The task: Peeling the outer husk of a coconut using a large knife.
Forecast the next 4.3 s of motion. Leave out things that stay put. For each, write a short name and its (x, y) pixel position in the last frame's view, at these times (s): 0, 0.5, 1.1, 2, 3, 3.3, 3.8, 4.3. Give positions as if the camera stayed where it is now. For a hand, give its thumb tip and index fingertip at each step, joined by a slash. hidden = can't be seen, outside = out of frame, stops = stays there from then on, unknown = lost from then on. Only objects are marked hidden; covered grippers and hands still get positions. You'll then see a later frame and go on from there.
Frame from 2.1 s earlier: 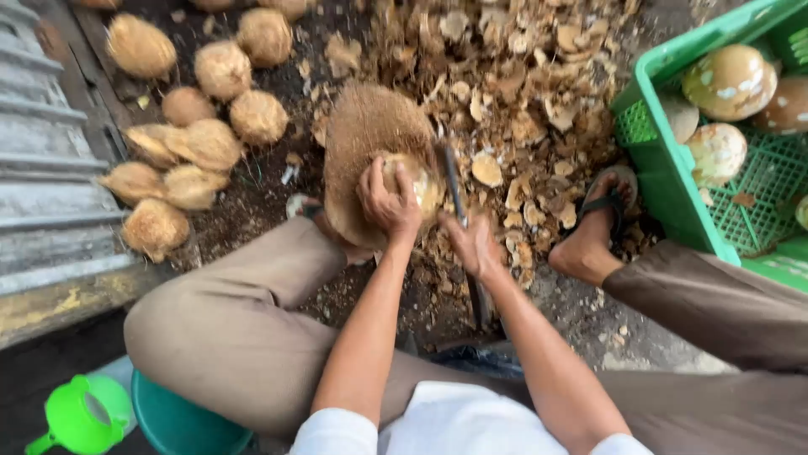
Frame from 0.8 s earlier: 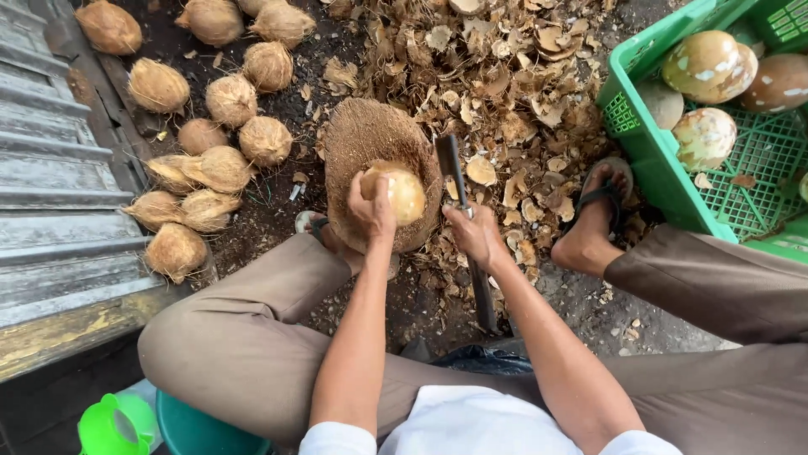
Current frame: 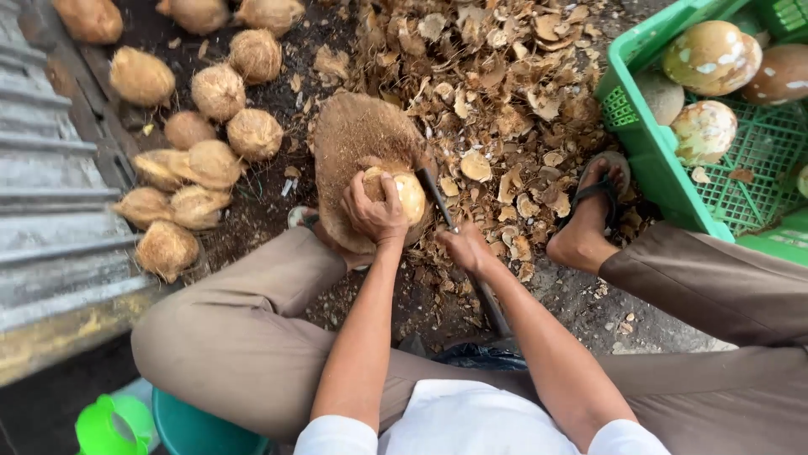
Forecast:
large dark knife: (453, 233) (458, 213) (461, 214) (457, 219) (463, 190) (445, 199) (464, 185) (467, 194)
left hand: (387, 177)/(367, 174) (386, 178)/(368, 176) (388, 177)/(369, 176) (370, 166)/(367, 161) (381, 162)/(383, 156) (378, 161)/(383, 156) (379, 165)/(382, 156) (382, 168)/(382, 158)
right hand: (433, 235)/(440, 249) (436, 210)/(440, 228) (439, 209)/(442, 221) (446, 222)/(455, 218) (437, 184)/(436, 207) (422, 199)/(429, 220) (441, 181)/(443, 202) (444, 186)/(446, 214)

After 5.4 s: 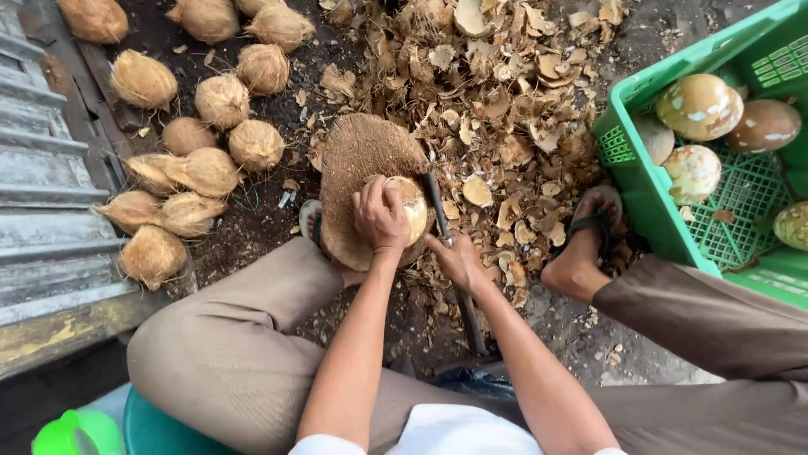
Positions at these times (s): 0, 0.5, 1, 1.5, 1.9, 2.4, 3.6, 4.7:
large dark knife: (447, 241) (464, 225) (450, 235) (454, 227) (464, 218) (469, 217) (463, 228) (444, 246)
right hand: (423, 240)/(434, 246) (444, 213)/(444, 235) (432, 238)/(440, 257) (430, 220)/(438, 247) (442, 212)/(443, 233) (444, 207)/(447, 232) (447, 223)/(445, 237) (423, 241)/(423, 250)

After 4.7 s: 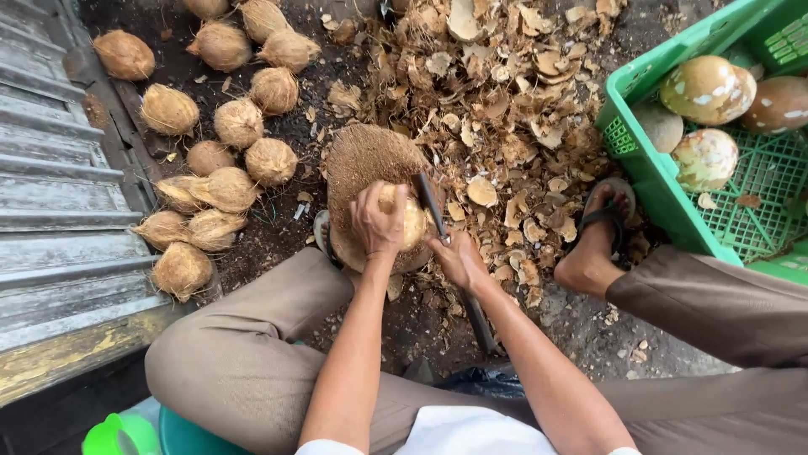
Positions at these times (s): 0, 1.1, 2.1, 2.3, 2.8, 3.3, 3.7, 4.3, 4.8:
large dark knife: (447, 244) (461, 240) (496, 230) (495, 216) (477, 216) (460, 231) (457, 233) (466, 229) (454, 236)
left hand: (400, 189)/(387, 183) (410, 190)/(383, 188) (386, 192)/(387, 187) (388, 191)/(391, 187) (388, 189)/(396, 187) (391, 190)/(395, 192) (390, 190)/(391, 187) (418, 194)/(383, 190) (397, 188)/(383, 194)
right hand: (425, 240)/(427, 249) (445, 242)/(447, 246) (477, 218)/(478, 223) (474, 204)/(476, 222) (453, 210)/(453, 232) (438, 226)/(439, 244) (435, 229)/(440, 244) (443, 220)/(450, 235) (435, 230)/(439, 247)

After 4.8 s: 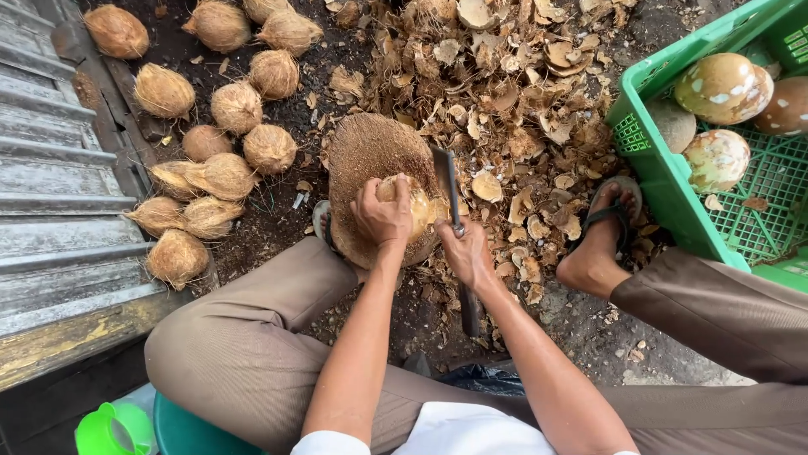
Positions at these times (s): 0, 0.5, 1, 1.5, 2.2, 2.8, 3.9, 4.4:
partly peeled coconut: (398, 207) (399, 202) (391, 208) (387, 211) (420, 204) (422, 202) (405, 205) (413, 201)
large dark knife: (457, 229) (455, 241) (468, 232) (473, 241) (471, 231) (474, 223) (464, 239) (460, 233)
left hand: (399, 179)/(385, 184) (404, 177)/(387, 178) (405, 182)/(378, 182) (409, 182)/(367, 176) (414, 171)/(407, 173) (412, 173)/(411, 176) (397, 172)/(393, 176) (404, 172)/(402, 169)
right hand: (438, 222)/(441, 240) (439, 246)/(438, 243) (445, 230)/(453, 242) (461, 253)/(467, 254) (452, 227)/(453, 241) (454, 216)/(456, 236) (446, 236)/(450, 253) (445, 233)/(451, 251)

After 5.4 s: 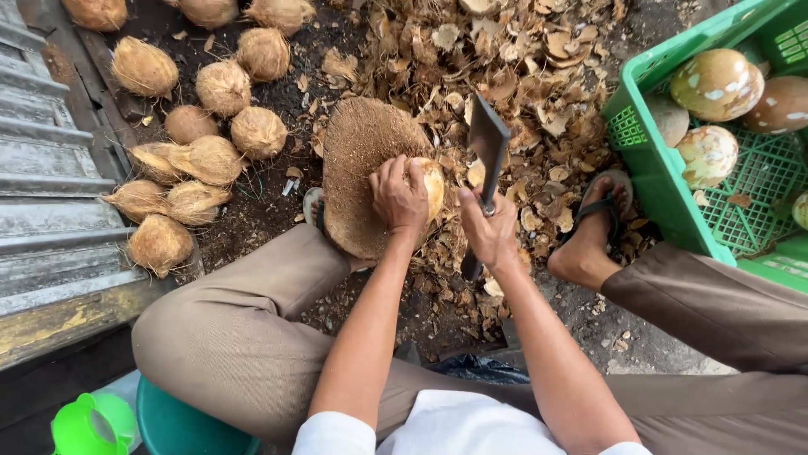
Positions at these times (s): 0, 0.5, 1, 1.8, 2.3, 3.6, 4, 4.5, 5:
partly peeled coconut: (414, 190) (408, 193) (405, 194) (407, 192) (402, 193) (406, 193) (395, 194) stops
large dark knife: (486, 200) (486, 202) (465, 216) (472, 209) (462, 218) (459, 208) (454, 225) (447, 225) (453, 230)
left hand: (410, 163)/(409, 158) (420, 169)/(396, 164) (396, 167)/(387, 167) (405, 168)/(390, 167) (407, 171)/(379, 161) (410, 173)/(396, 163) (399, 173)/(380, 164) (388, 168)/(377, 170) (391, 171)/(376, 171)
right hand: (463, 191)/(462, 212) (465, 193)/(466, 212) (446, 212)/(446, 230) (453, 198)/(455, 219) (441, 213)/(444, 230) (439, 200)/(441, 226) (435, 221)/(439, 222) (430, 219)/(434, 236) (438, 238)/(442, 249)

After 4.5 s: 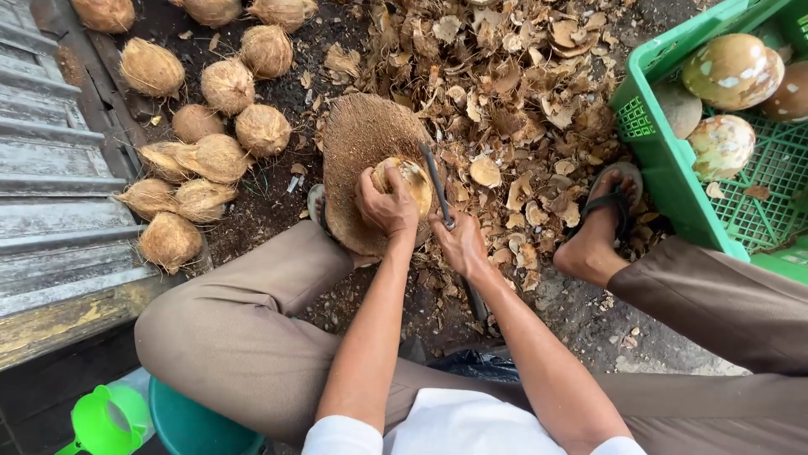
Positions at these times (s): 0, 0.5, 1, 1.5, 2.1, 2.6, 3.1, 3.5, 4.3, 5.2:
large dark knife: (448, 222) (456, 228) (455, 229) (453, 224) (438, 225) (442, 223) (456, 220) (455, 220) (449, 218) (463, 211)
right hand: (431, 217)/(435, 234) (440, 236)/(444, 247) (439, 234)/(445, 247) (437, 227)/(442, 242) (426, 217)/(429, 237) (429, 224)/(427, 238) (438, 214)/(443, 236) (436, 216)/(441, 235) (432, 219)/(434, 227) (441, 206)/(443, 219)

